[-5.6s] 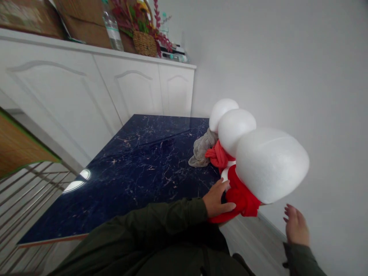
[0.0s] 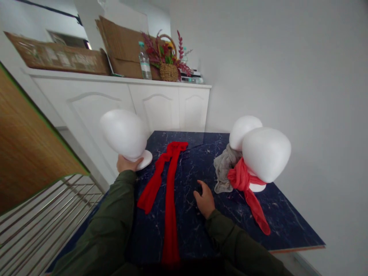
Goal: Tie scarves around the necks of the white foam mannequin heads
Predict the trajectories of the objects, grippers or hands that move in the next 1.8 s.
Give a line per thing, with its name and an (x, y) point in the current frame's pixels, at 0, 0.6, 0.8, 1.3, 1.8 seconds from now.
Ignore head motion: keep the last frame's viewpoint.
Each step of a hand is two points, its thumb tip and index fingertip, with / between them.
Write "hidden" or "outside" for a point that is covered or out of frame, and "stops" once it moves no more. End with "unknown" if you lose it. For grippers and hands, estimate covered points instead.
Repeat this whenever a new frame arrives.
white foam mannequin head: (126, 136) (133, 136) stops
red scarf: (171, 176) (171, 176) (171, 176) (170, 184) (169, 199)
left hand: (143, 157)/(126, 153) (147, 158)/(128, 154) (149, 161)/(128, 155) (154, 198)/(157, 192) (167, 244)/(170, 232)
right hand: (196, 192)/(198, 181) (196, 191)/(196, 182) (196, 191)/(196, 182) (196, 193)/(194, 186) (194, 202)/(191, 196)

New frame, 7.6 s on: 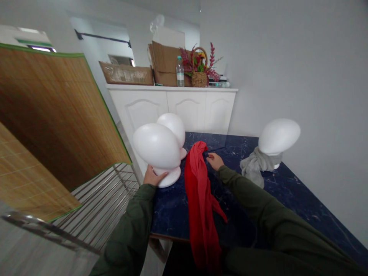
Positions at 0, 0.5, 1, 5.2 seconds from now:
white foam mannequin head: (158, 149) (155, 147) (155, 147) (162, 141)
white foam mannequin head: (278, 138) (278, 138) (272, 134) (147, 181)
gray scarf: (255, 165) (255, 165) (255, 165) (222, 200)
left hand: (167, 173)/(155, 162) (167, 176)/(142, 161) (169, 182)/(145, 168) (163, 216)/(151, 203)
right hand: (207, 158)/(207, 155) (294, 170)/(297, 169) (269, 155)/(269, 156) (233, 197)/(230, 197)

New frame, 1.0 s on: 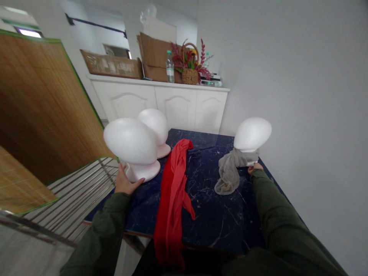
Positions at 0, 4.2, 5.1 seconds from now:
white foam mannequin head: (252, 136) (111, 178) (111, 175)
gray scarf: (231, 169) (191, 199) (192, 186)
left hand: (144, 179)/(119, 163) (128, 213)/(119, 199) (216, 210)/(218, 197)
right hand: (250, 157)/(250, 157) (204, 196)/(202, 196) unknown

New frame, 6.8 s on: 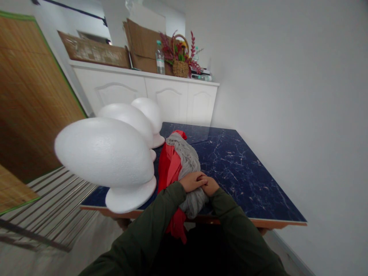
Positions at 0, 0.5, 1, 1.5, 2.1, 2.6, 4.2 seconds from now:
white foam mannequin head: (109, 156) (109, 156) (109, 156) (111, 156) (183, 155) (243, 146) (234, 145)
gray scarf: (190, 166) (190, 166) (190, 166) (190, 166) (190, 166) (190, 166) (191, 181)
left hand: (206, 181)/(208, 178) (206, 181)/(208, 179) (150, 221)/(150, 214) (136, 196)/(109, 183) (178, 199)/(167, 176) (185, 159)/(185, 160) (185, 162)/(182, 161)
right hand: (199, 183)/(193, 183) (199, 183)/(193, 183) (197, 182)/(192, 182) (198, 183)/(194, 183) (180, 204)/(183, 183) (225, 164)/(231, 162) (202, 163)/(193, 169)

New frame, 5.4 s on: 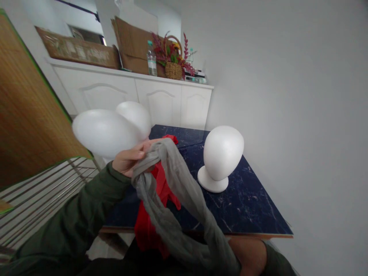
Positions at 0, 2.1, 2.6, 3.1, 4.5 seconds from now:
gray scarf: (184, 188) (203, 142) (200, 157) (198, 167) (213, 190)
left hand: (149, 154)/(165, 150) (189, 123)/(190, 121) (182, 131)/(181, 131) (186, 162)/(184, 162) (209, 196)/(208, 187)

